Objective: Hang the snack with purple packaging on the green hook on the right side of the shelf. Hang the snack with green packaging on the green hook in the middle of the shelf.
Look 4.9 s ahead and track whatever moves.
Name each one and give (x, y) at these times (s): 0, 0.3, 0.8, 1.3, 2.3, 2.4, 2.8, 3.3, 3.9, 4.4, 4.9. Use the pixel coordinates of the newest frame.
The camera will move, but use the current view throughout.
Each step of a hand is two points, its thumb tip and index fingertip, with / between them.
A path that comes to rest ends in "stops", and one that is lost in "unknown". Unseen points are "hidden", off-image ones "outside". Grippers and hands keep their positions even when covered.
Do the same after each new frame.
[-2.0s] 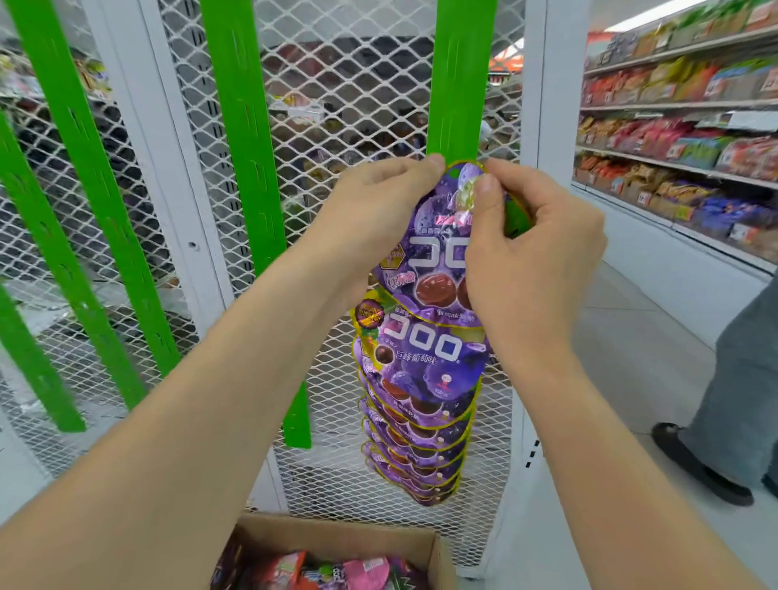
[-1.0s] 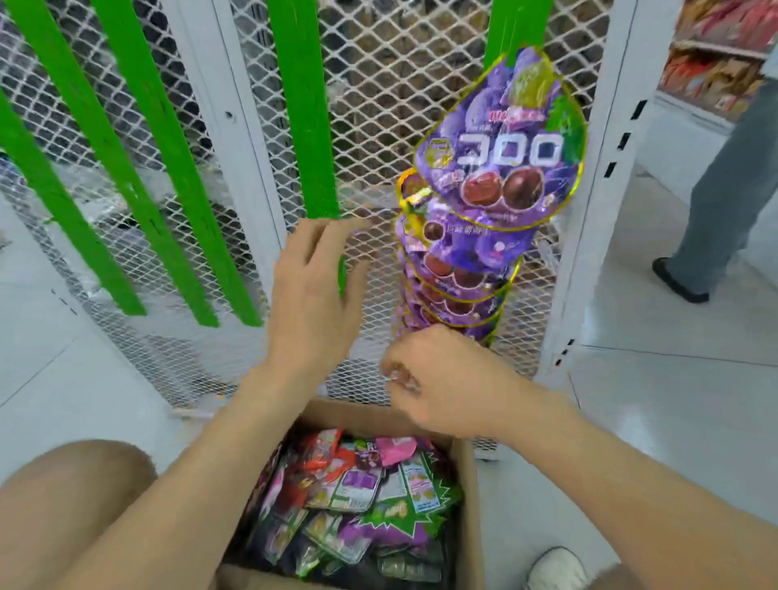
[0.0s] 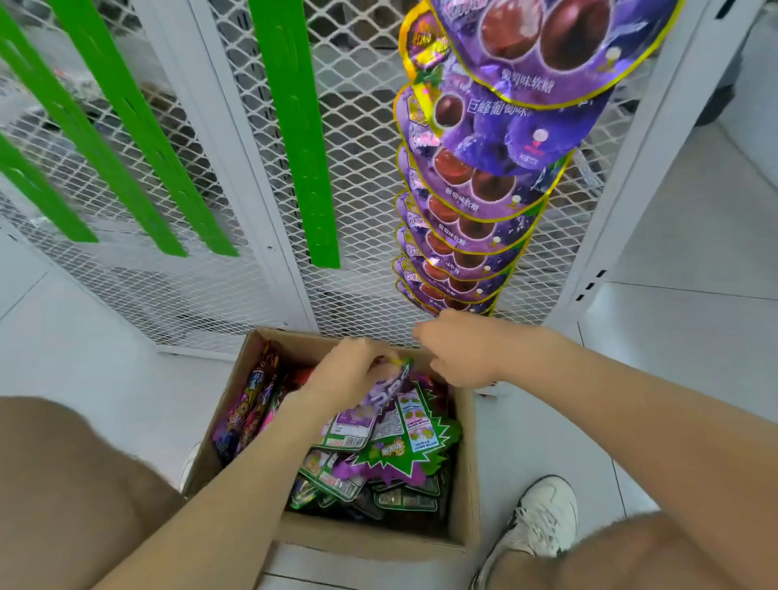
purple grape gummy pouch: (371, 408) (405, 373) (436, 233) outside outside outside outside outside stops
green and purple cartoon candy packet: hidden hidden hidden hidden hidden hidden hidden hidden (334, 424) (318, 430) (249, 326)
left hand: (391, 367)/(393, 370) (404, 330)/(389, 323) (389, 190)/(400, 186) outside unknown
right hand: (434, 359)/(438, 352) (401, 352)/(443, 343) (470, 158)/(459, 176) outside unknown

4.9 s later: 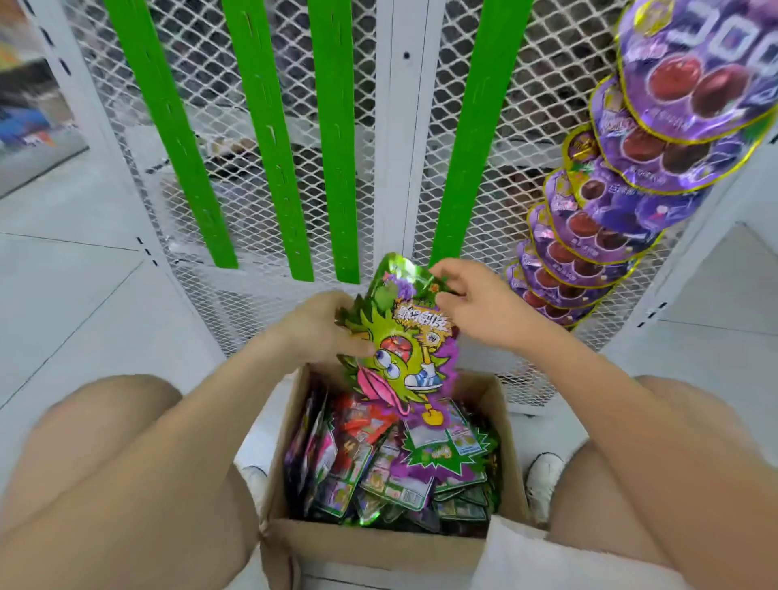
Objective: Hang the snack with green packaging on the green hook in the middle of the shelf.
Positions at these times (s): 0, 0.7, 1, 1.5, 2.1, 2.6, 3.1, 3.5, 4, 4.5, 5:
green and purple cartoon candy packet: (401, 341) (419, 316) (425, 307) (491, 342) (476, 342) (464, 340) (453, 317) (458, 317) (457, 330) (455, 304) (455, 304)
green and purple cartoon candy packet: (444, 440) (444, 440) (444, 440) (444, 440) (444, 440) (444, 440) (444, 440) (444, 440) (444, 440) (444, 440) (456, 428)
left hand: (374, 351)/(360, 321) (427, 261)/(413, 237) (430, 268)/(411, 259) (462, 248)/(434, 252) (442, 249)/(442, 239) (446, 266)/(432, 286) (449, 261)/(436, 274) (462, 261)/(444, 277) (456, 262)/(441, 277) (440, 380)/(437, 360) (451, 469)/(452, 438)
right hand: (440, 301)/(425, 292) (421, 298)/(432, 296) (456, 304)/(452, 283) (486, 309)/(494, 300) (479, 311)/(465, 270) (474, 306)/(465, 298) (470, 270)/(495, 294) (470, 267)/(487, 293) (466, 290)/(488, 311) (474, 368)/(508, 356) (489, 372)/(521, 366)

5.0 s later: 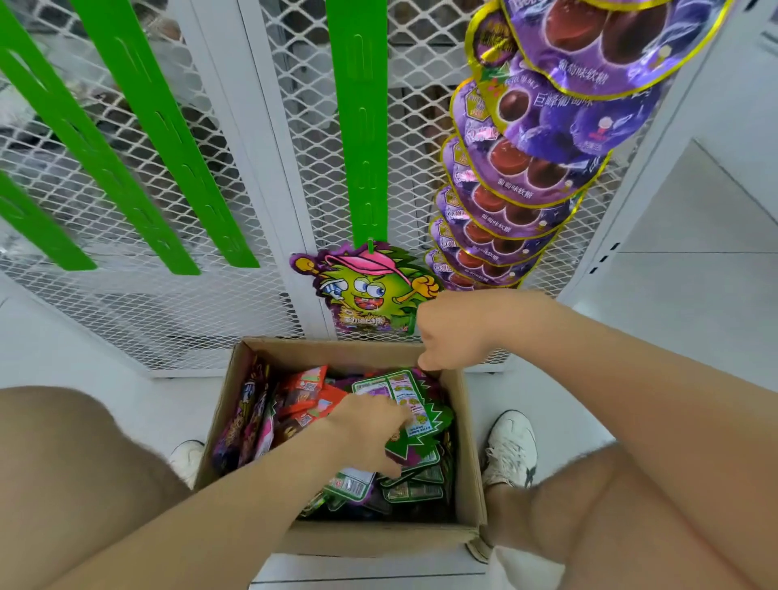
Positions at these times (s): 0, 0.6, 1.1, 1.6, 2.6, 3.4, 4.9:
green and purple cartoon candy packet: (401, 414) (379, 367) (364, 270) (362, 269) (370, 268) (343, 268) hidden
green and purple cartoon candy packet: hidden (340, 441) (340, 441) (340, 441) (340, 441) (356, 425) (361, 264)
left hand: (398, 461)/(400, 423) (355, 314)/(372, 302) (318, 208)/(333, 178) (353, 184)/(349, 225) (323, 245)/(322, 217) (351, 445)/(353, 426) (344, 139)/(348, 195)
right hand: (421, 355)/(455, 345) (400, 326)/(427, 313) (389, 227)/(404, 246) (387, 207)/(388, 215) (386, 242)/(414, 237) (417, 366)/(439, 370) (375, 152)/(396, 199)

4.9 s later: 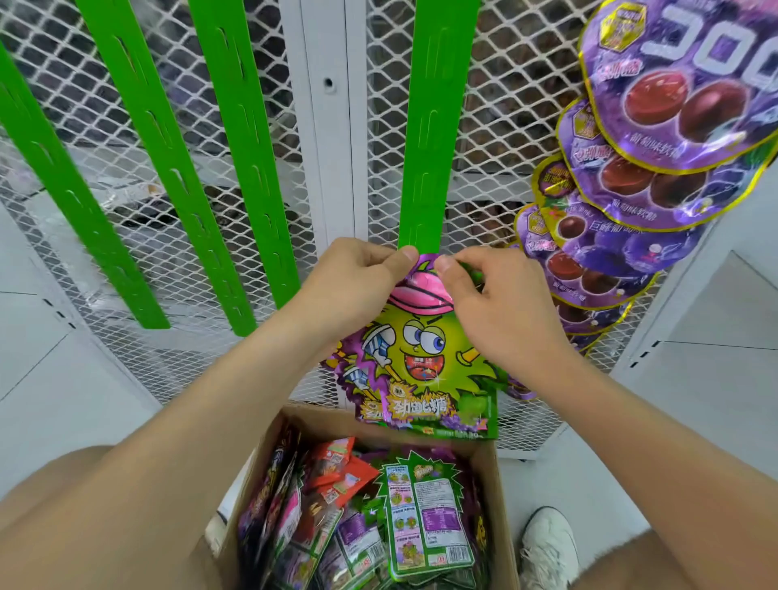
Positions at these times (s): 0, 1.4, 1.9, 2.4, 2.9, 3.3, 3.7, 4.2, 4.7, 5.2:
green and purple cartoon candy packet: (423, 350) (414, 357) (410, 337) (397, 325) (397, 325) (397, 325) (397, 325) hidden hidden hidden
green and purple cartoon candy packet: (423, 517) (423, 517) (423, 517) (428, 518) (415, 500) (423, 443) (430, 439) (398, 354) (455, 383) (426, 318)
left hand: (417, 244)/(413, 287) (417, 252)/(410, 297) (379, 285)/(380, 252) (422, 576)/(406, 514) (371, 506)/(396, 504) (364, 391)/(378, 391) (346, 407)/(342, 349) (362, 338)/(365, 336) (389, 241)/(396, 229) (416, 196)/(394, 249)
right hand: (443, 256)/(457, 294) (421, 273)/(447, 313) (450, 290)/(455, 274) (454, 442)/(474, 439) (458, 441)/(485, 437) (461, 460)/(468, 415) (458, 410)/(461, 400) (426, 306)/(433, 315) (450, 314)/(463, 323) (451, 249)/(458, 272)

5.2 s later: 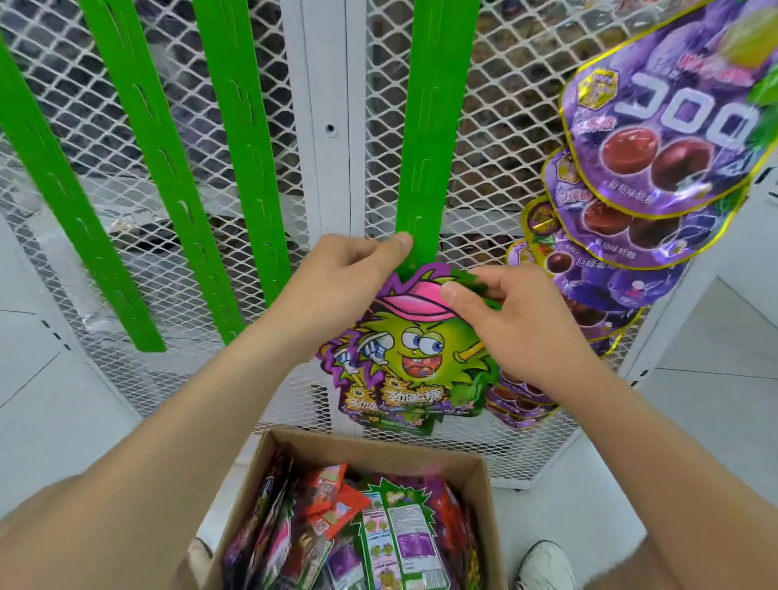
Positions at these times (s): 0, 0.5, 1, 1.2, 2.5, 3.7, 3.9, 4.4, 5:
green and purple cartoon candy packet: (419, 347) (424, 350) (413, 356) (416, 354) (393, 326) hidden hidden hidden hidden
green and purple cartoon candy packet: (401, 541) (401, 541) (401, 541) (401, 541) (432, 466) (412, 341) (414, 309) (417, 301) (420, 319)
left hand: (410, 232)/(388, 280) (425, 238)/(396, 291) (415, 247)/(366, 300) (389, 287)/(384, 254) (407, 418)/(411, 428) (390, 228)/(399, 212) (418, 186)/(418, 222) (424, 188)/(436, 232) (404, 183)/(396, 235)
right hand: (443, 282)/(450, 302) (445, 260)/(470, 304) (432, 285)/(455, 315) (448, 286)/(471, 268) (457, 470)/(479, 426) (447, 302)/(451, 307) (446, 254)/(455, 234) (466, 213)/(484, 196) (450, 254)/(460, 238)

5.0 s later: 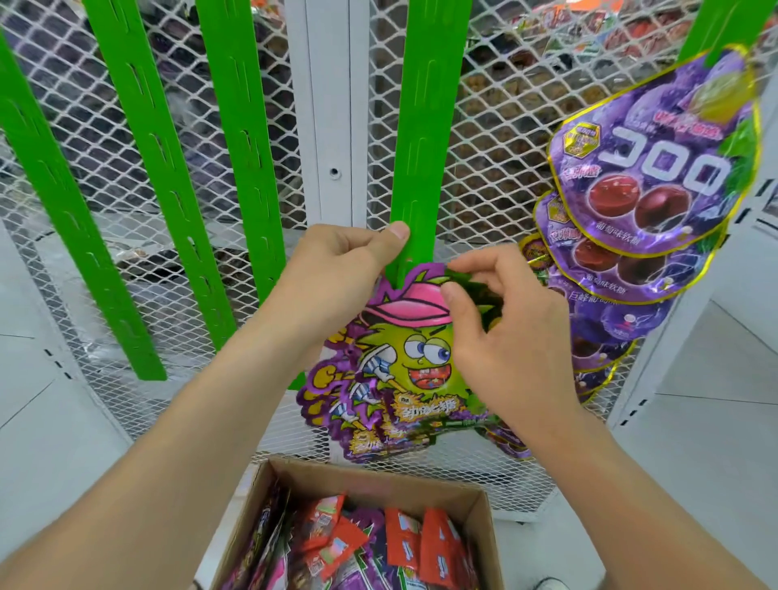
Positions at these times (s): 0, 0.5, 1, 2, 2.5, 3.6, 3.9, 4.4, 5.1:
green and purple cartoon candy packet: (419, 353) (452, 370) (420, 340) (405, 329) stops
pink and blue cartoon candy packet: hidden hidden hidden outside hidden (373, 541) (382, 467) (382, 462) (301, 515)
left hand: (404, 223)/(396, 270) (412, 235)/(411, 272) (429, 237)/(419, 279) (360, 443)/(367, 429) (305, 566)/(265, 527) (322, 453)/(333, 462) (323, 412)/(321, 419) (302, 323)/(251, 311) (272, 375)/(257, 398)
right hand: (449, 290)/(457, 275) (474, 277)/(476, 266) (452, 261)/(460, 248) (406, 495)/(412, 487) (379, 522)/(389, 526) (424, 506)/(426, 459) (450, 442)/(466, 434) (383, 402)/(389, 398) (329, 457)/(298, 437)

